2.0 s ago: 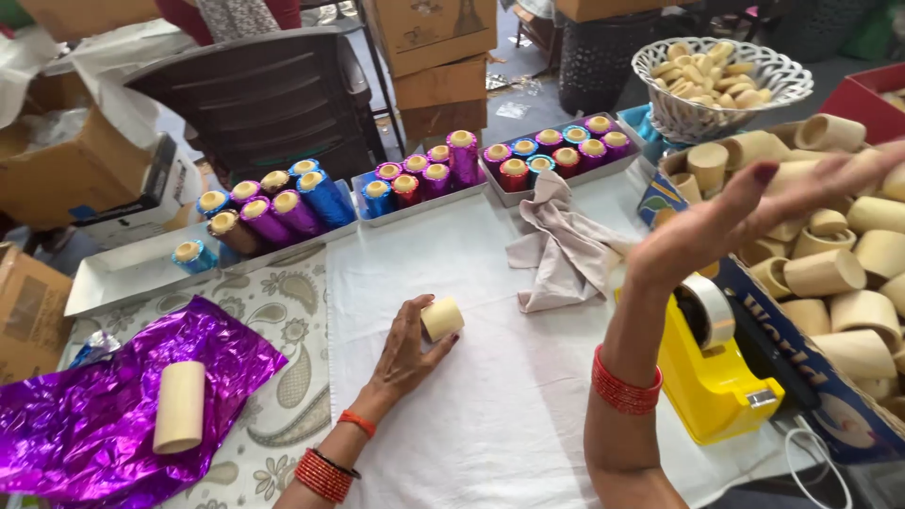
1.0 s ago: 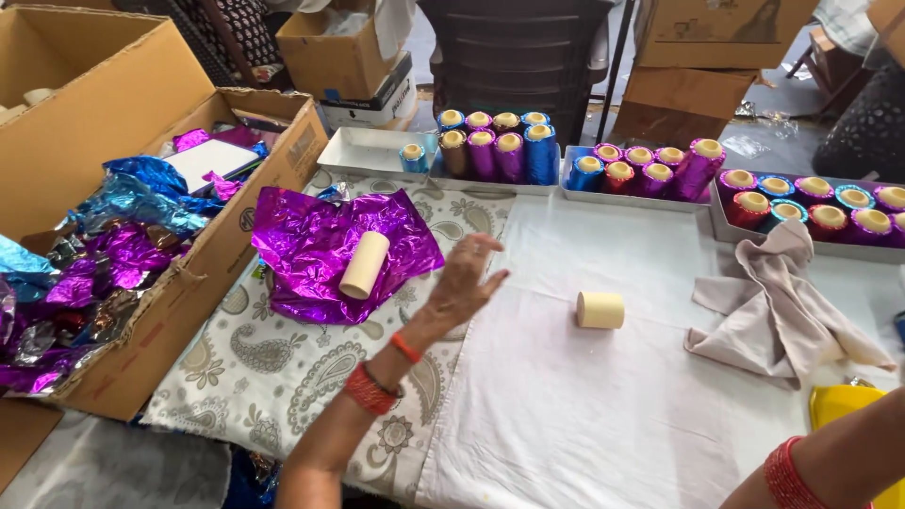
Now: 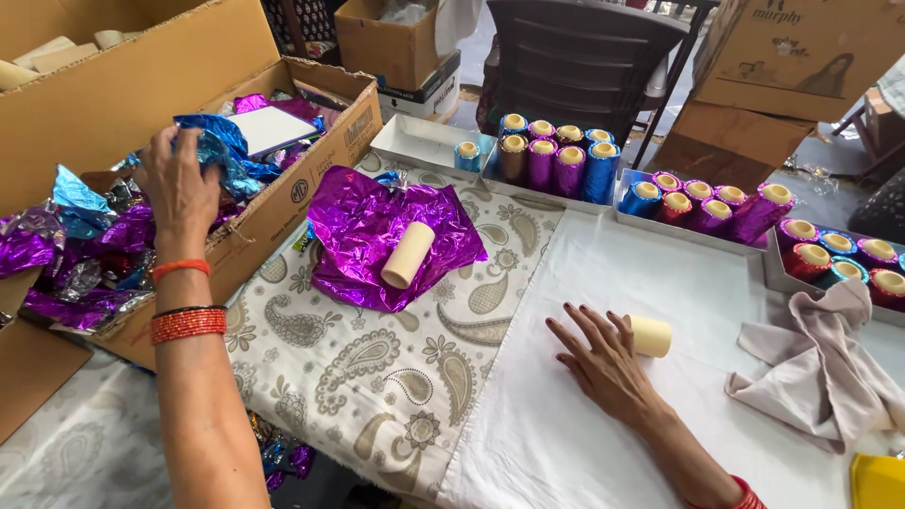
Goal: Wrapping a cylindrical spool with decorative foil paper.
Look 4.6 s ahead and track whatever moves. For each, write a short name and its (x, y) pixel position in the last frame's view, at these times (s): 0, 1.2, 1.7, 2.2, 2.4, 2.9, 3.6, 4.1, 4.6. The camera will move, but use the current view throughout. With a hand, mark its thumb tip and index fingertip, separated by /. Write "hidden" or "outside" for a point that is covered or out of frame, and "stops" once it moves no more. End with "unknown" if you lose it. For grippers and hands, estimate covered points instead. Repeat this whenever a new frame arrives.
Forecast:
bronze foil piece: hidden (579, 284) (600, 270) (609, 259) (598, 284) (559, 299) (572, 302) (580, 325) (582, 347)
dark blue foil piece: (226, 146) (643, 258) (671, 247) (690, 252) (663, 258) (591, 263) (585, 262) (605, 280) (606, 302)
light blue and silver foil piece: (209, 156) (659, 312) (671, 308) (671, 314) (652, 327) (616, 326) (630, 323) (634, 353) (650, 340)
small purple foil piece: hidden hidden (659, 298) (681, 285) (687, 292) (586, 330) (603, 340) (631, 366) (641, 372)
left hand: (220, 167)/(191, 133) (649, 339)/(650, 292) (589, 319)/(610, 293) (618, 332)/(615, 295) (620, 315)/(592, 252) (572, 281)/(569, 280) (565, 278)/(560, 289) (579, 296)/(580, 284) (606, 318)/(600, 308)
right hand: (560, 359)/(551, 321) (633, 326)/(639, 311) (671, 319)/(676, 299) (683, 338)/(663, 293) (647, 348)/(619, 319) (611, 349)/(603, 333) (649, 333)/(646, 302) (621, 332)/(641, 281) (633, 344)/(648, 281)

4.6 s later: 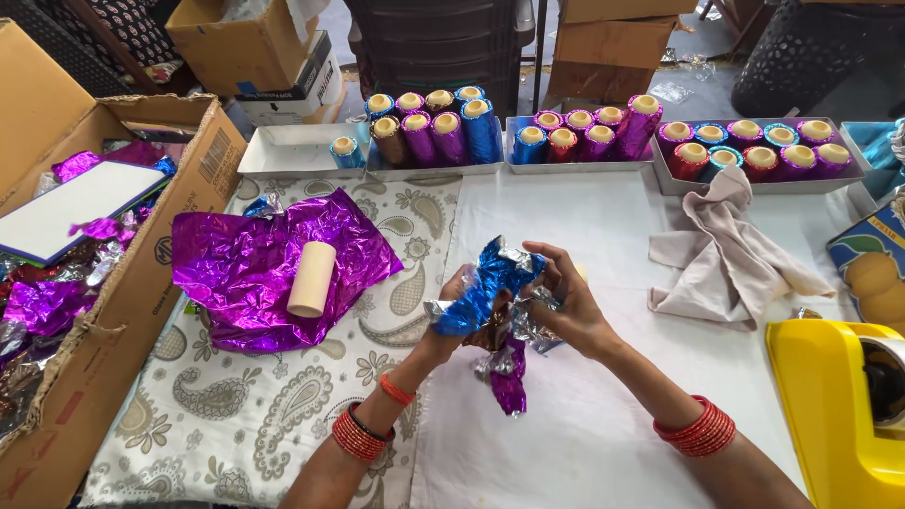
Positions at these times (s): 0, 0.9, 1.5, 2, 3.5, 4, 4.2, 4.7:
bronze foil piece: (488, 329) (477, 317) (469, 311) (459, 301) (486, 373) stops
dark blue foil piece: (484, 287) (462, 262) (453, 260) (439, 245) (510, 332) (512, 339) stops
light blue and silver foil piece: (533, 314) (538, 306) (533, 317) (545, 292) (558, 277) (563, 265) (559, 258) (530, 263)
small purple foil piece: (506, 375) (508, 356) (508, 356) (508, 356) hidden (527, 307) stops
left hand: (502, 294)/(495, 284) (467, 268)/(471, 263) (452, 274)/(456, 270) (440, 259)/(458, 258) (508, 335)/(519, 314) (506, 342)/(521, 293) (506, 344)/(518, 290) (514, 339)/(519, 286)
right hand: (533, 311)/(528, 245) (520, 305)/(530, 247) (518, 308)/(525, 262) (546, 273)/(555, 239) (574, 251)/(589, 221) (593, 239)/(600, 216) (613, 233)/(605, 213) (554, 281)/(578, 215)

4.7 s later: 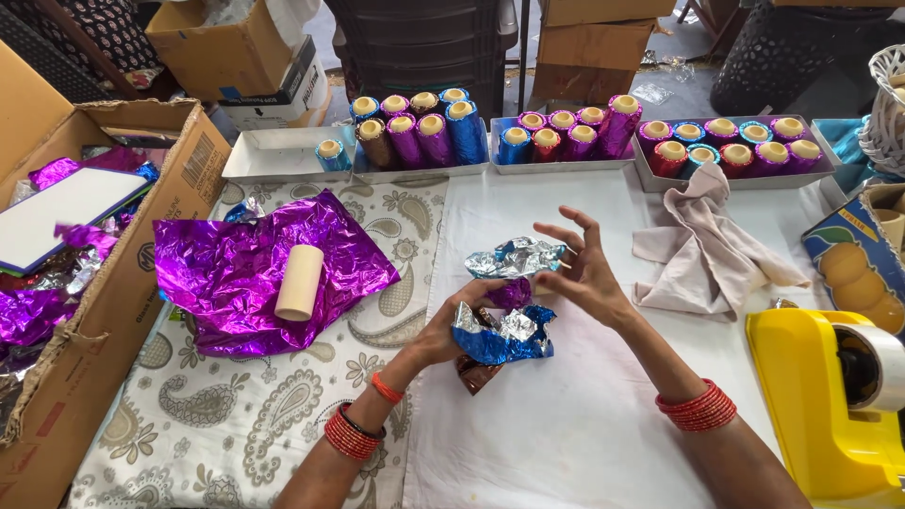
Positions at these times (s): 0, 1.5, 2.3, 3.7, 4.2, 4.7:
bronze foil piece: (477, 372) (470, 353) (475, 329) (497, 301) (497, 317) (502, 344)
dark blue foil piece: (502, 334) (498, 310) (527, 257) (603, 228) (614, 198) (505, 251)
light blue and silver foil piece: (516, 259) (522, 256) (472, 271) (467, 238) (481, 249) (481, 269)
small purple foil piece: (509, 293) hidden (460, 283) (465, 270) (471, 274) (479, 290)
left hand: (503, 334)/(506, 282) (491, 308)/(498, 268) (487, 293)/(482, 282) (474, 306)/(463, 255) (478, 290)/(471, 265) (490, 306)/(481, 260)
right hand: (540, 276)/(561, 211) (542, 262)/(541, 241) (562, 245)/(551, 234) (632, 215)/(645, 210) (630, 221)/(654, 196) (543, 281)/(519, 263)

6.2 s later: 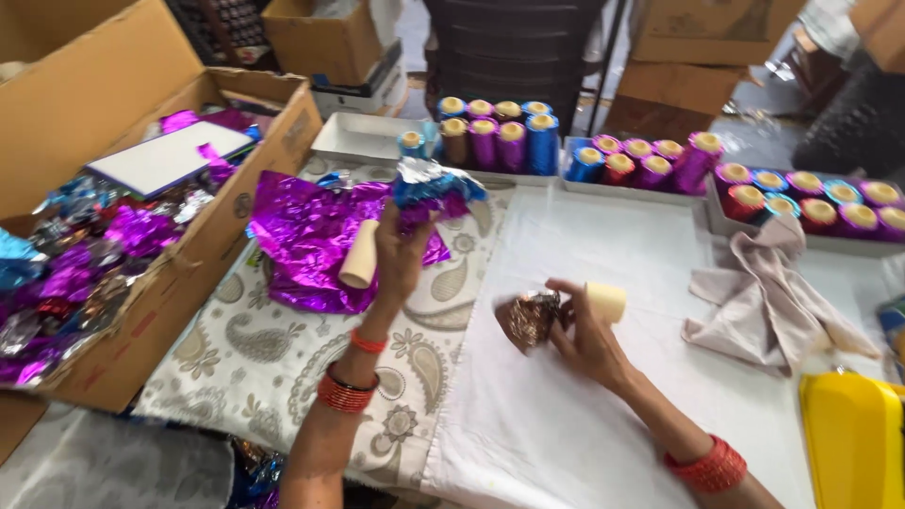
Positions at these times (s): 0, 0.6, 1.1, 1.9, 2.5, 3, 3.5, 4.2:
bronze foil piece: (527, 320) (522, 331) (527, 334) (550, 352) (622, 300) (624, 323) (615, 332) (614, 339)
dark blue foil piece: (441, 188) (141, 204) hidden hidden hidden hidden hidden hidden
small purple foil piece: (427, 212) (155, 227) hidden hidden hidden hidden hidden hidden
left hand: (432, 218)/(424, 205) (144, 244)/(125, 239) (176, 228)/(160, 236) (207, 231)/(171, 221) (631, 319)/(638, 302) (616, 311)/(616, 295) (603, 300)/(604, 294) (602, 317)/(608, 304)
right hand: (554, 323)/(556, 283) (545, 330)/(539, 295) (553, 328)/(547, 295) (570, 329)/(577, 286) (628, 326)/(652, 287) (627, 325)/(670, 282) (628, 325)/(647, 288) (622, 329)/(636, 293)

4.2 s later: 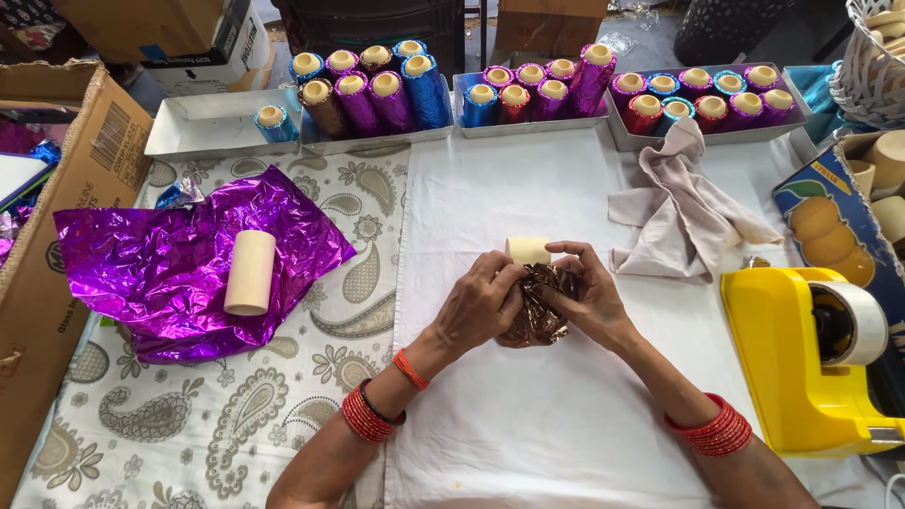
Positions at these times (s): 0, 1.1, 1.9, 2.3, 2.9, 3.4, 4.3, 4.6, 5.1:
bronze foil piece: (534, 305) (534, 306) (529, 299) (536, 296) (541, 298) (540, 294) (523, 278) (526, 287) (547, 344)
left hand: (518, 287)/(520, 272) (517, 279)/(516, 273) (514, 281)/(505, 280) (511, 281)/(503, 280) (513, 277)/(504, 281) (509, 272)/(502, 267) (466, 241)/(461, 242) (478, 245)/(473, 243) (531, 286)/(529, 278)
right hand: (541, 292)/(546, 250) (539, 293)/(549, 266) (551, 283)/(557, 272) (563, 268)/(570, 261) (573, 259)/(579, 257) (580, 254)/(586, 252) (586, 255)/(595, 250) (596, 256)/(607, 238) (537, 306)/(556, 270)

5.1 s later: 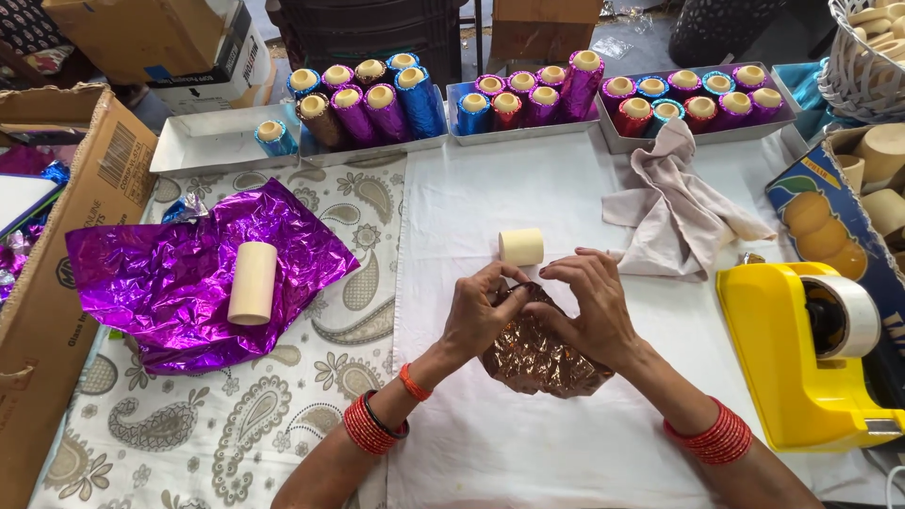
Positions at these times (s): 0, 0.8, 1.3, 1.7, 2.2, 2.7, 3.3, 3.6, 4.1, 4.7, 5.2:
bronze foil piece: (542, 346) (547, 354) (547, 356) (550, 361) (553, 362) (554, 362) (555, 350) (548, 351) (544, 346) (548, 339) (550, 339)
right hand: (530, 309)/(547, 273) (555, 287)/(552, 273) (548, 292)/(548, 278) (548, 294)/(546, 281) (548, 291)/(548, 280) (547, 291)/(550, 282) (553, 291)/(549, 279) (550, 298)/(543, 289) (555, 296)/(540, 292) (558, 299)/(537, 293) (549, 301)/(537, 289)

